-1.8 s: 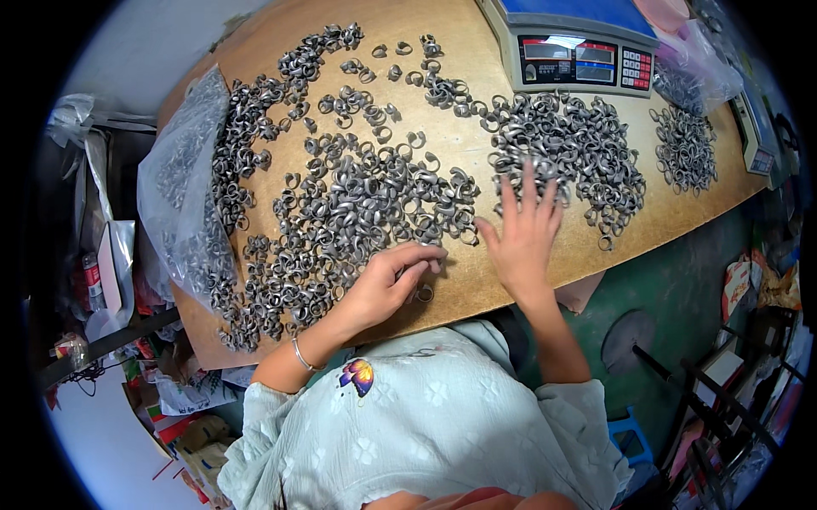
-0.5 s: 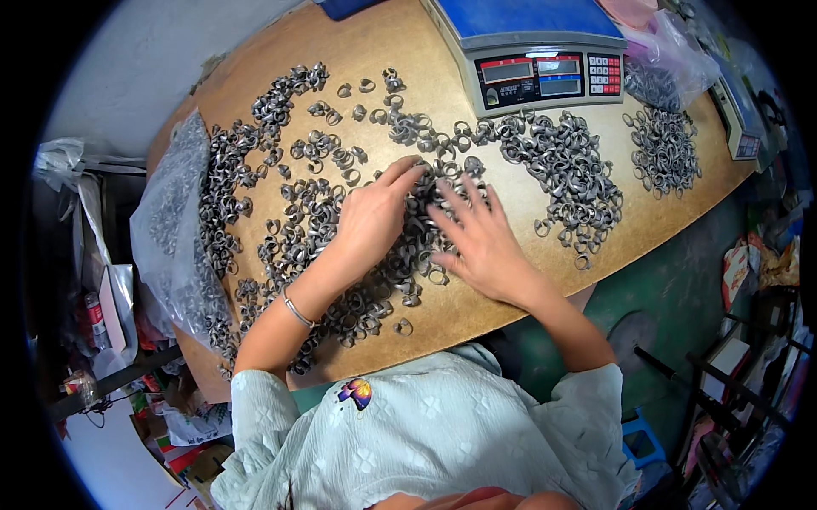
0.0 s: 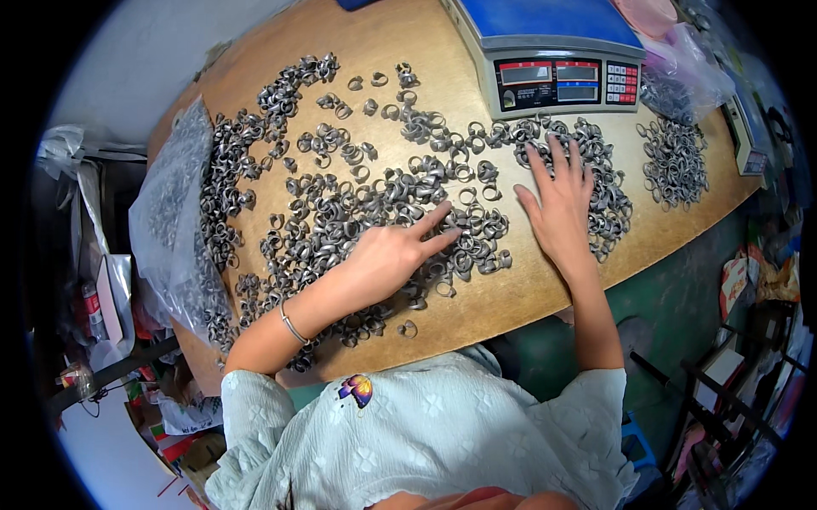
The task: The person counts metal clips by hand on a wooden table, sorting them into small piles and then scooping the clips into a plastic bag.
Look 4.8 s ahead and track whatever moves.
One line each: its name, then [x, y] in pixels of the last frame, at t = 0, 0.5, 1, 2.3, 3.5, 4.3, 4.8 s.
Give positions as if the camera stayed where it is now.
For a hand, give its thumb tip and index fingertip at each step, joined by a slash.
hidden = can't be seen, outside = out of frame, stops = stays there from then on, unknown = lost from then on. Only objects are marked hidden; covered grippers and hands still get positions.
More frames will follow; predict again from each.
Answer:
handful of silver metal rings: hidden hidden hidden [414, 226] [421, 227] [384, 207] [399, 229]
small pile of silver metal rings: [470, 236] [476, 237] [494, 217] hidden hidden hidden hidden
left hand: [402, 251]/[453, 224] [413, 294]/[451, 267] [382, 283]/[405, 250] [416, 243]/[407, 217] [412, 236]/[424, 238] [380, 210]/[387, 206] [389, 245]/[388, 235]
right hand: [516, 189]/[528, 155] [475, 251]/[467, 218] [470, 242]/[465, 212] [428, 225]/[428, 213] [431, 218]/[434, 211] [422, 209]/[420, 186] [405, 234]/[404, 214]

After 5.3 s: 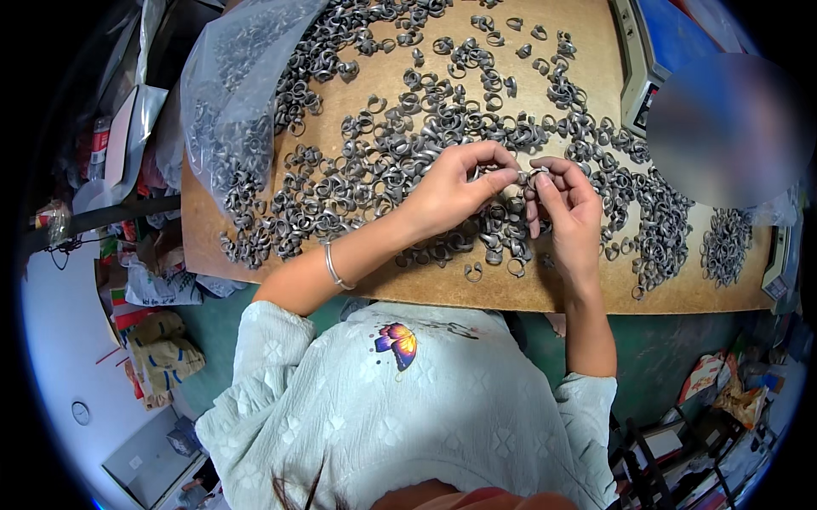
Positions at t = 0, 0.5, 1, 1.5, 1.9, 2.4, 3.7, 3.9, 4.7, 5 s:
handful of silver metal rings: [527, 178] [530, 180] [521, 206] [516, 238] [526, 241] [518, 249] [514, 263] stops
left hand: [513, 177]/[514, 177] [508, 165]/[516, 167] [507, 202]/[512, 198] [504, 225]/[514, 227] [515, 223]/[522, 229] [514, 249]/[523, 243] [512, 270]/[515, 260] [507, 270]/[511, 260] [500, 262]/[501, 261] [506, 260]/[506, 262]
right hand: [538, 176]/[529, 164] [533, 188]/[526, 169] [516, 223]/[529, 211] [517, 248]/[526, 240] [527, 254]/[533, 246] [514, 262]/[518, 263] [535, 260]/[522, 284] [529, 263]/[519, 277] [517, 270]/[516, 268] [521, 265]/[522, 263]

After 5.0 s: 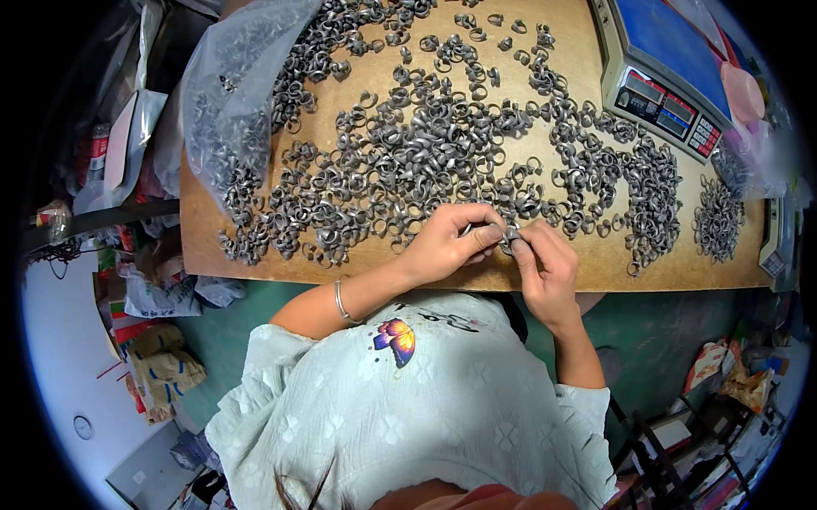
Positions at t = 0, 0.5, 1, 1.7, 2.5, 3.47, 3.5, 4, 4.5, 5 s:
handful of silver metal rings: [506, 236] [506, 229] [508, 224] [497, 232] [496, 229] [470, 237] [469, 235] [494, 217] [500, 245] [562, 219]
left hand: [498, 238]/[499, 241] [497, 227]/[503, 228] [499, 217]/[502, 209] [489, 239]/[494, 230] [498, 242]/[505, 215] [478, 195]/[496, 222] [480, 198]/[497, 226] [524, 192]/[530, 212] [535, 236]/[544, 239] [560, 229]/[561, 214]
right hand: [514, 242]/[515, 240] [515, 236]/[509, 246] [514, 234]/[513, 238] [513, 239]/[507, 229] [514, 231]/[511, 227] [510, 220]/[516, 204] [533, 209]/[541, 193] [588, 227]/[592, 216] [577, 228]/[586, 216] [580, 220]/[582, 205]

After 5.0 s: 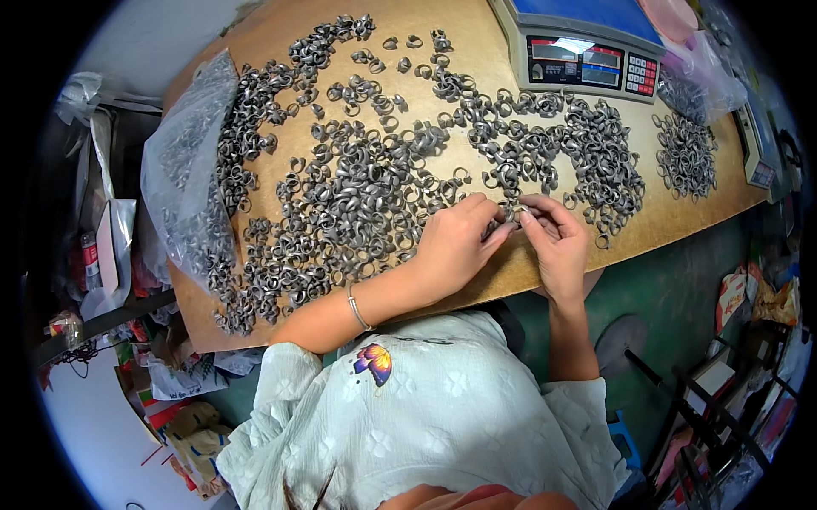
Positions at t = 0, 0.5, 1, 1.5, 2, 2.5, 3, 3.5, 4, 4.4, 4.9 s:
handful of silver metal rings: [504, 219] [498, 219] [473, 221] [448, 223] hidden hidden hidden hidden hidden hidden [514, 200]
small pile of silver metal rings: [523, 157] [523, 157] [523, 157] [513, 147] [489, 188] hidden hidden hidden hidden hidden hidden
left hand: [506, 229]/[502, 214] [484, 234]/[492, 229] [453, 188]/[454, 191] [469, 196]/[482, 195] [483, 185]/[488, 170] [475, 151]/[494, 133] [493, 144]/[503, 130] [512, 121]/[530, 107] [492, 155]/[514, 143] [502, 155]/[513, 144] [535, 173]/[535, 192]
right hand: [523, 215]/[521, 198] [513, 208]/[512, 204] [510, 217]/[511, 211] [472, 205]/[488, 160] [496, 200]/[519, 160] [520, 190]/[535, 159] [516, 196]/[536, 165] [502, 201]/[511, 167] [545, 206]/[552, 181] [593, 161]/[597, 156] [585, 176]/[608, 158]

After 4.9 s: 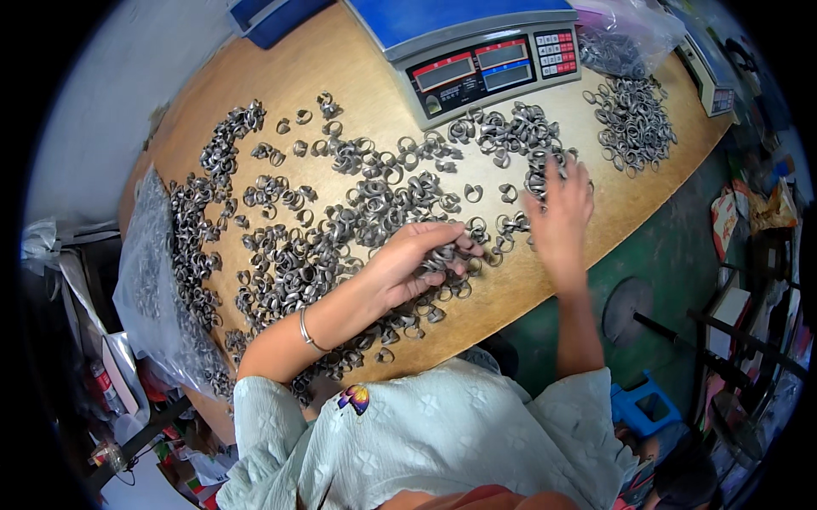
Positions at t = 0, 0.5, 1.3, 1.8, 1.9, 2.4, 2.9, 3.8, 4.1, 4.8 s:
handful of silver metal rings: [443, 259] [403, 236] hidden hidden hidden hidden hidden hidden hidden [417, 262]
left hand: [457, 221]/[462, 242] [421, 202]/[434, 194] [434, 209]/[446, 204] [416, 266]/[434, 238] [415, 267]/[433, 242] [402, 309]/[429, 278] [394, 316]/[415, 282] [398, 313]/[419, 282] [407, 286]/[416, 264] [448, 267]/[451, 266]
right hand: [518, 194]/[539, 165] [454, 257]/[460, 219] [457, 243]/[479, 192] [542, 193]/[540, 164] [528, 196]/[520, 168] [517, 179]/[497, 164] [489, 198]/[467, 175] [467, 217]/[469, 206] [487, 201]/[475, 200] [469, 243]/[457, 245]

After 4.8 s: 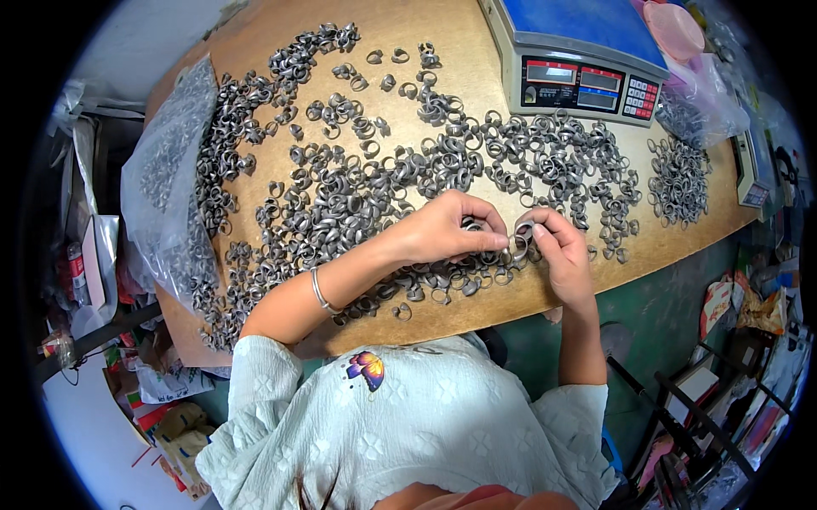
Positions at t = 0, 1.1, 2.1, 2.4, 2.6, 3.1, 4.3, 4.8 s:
handful of silver metal rings: [475, 228] [498, 247] [437, 243] [456, 255] [466, 255] [515, 223] [490, 237] [495, 229]
silver metal ring: hidden hidden hidden hidden hidden hidden [459, 183] [439, 183]
left hand: [506, 242]/[503, 243] [499, 241]/[509, 238] [436, 207]/[459, 193] [455, 210]/[484, 213] [466, 215]/[484, 219] [527, 248]/[501, 179] [450, 192]/[456, 185] [428, 178]/[438, 168]
right hand: [531, 228]/[517, 226] [502, 227]/[492, 238] [549, 155]/[547, 162] [482, 245]/[479, 228] [479, 250]/[483, 211] [531, 220]/[507, 196] [479, 198]/[470, 193] [478, 192]/[481, 184]

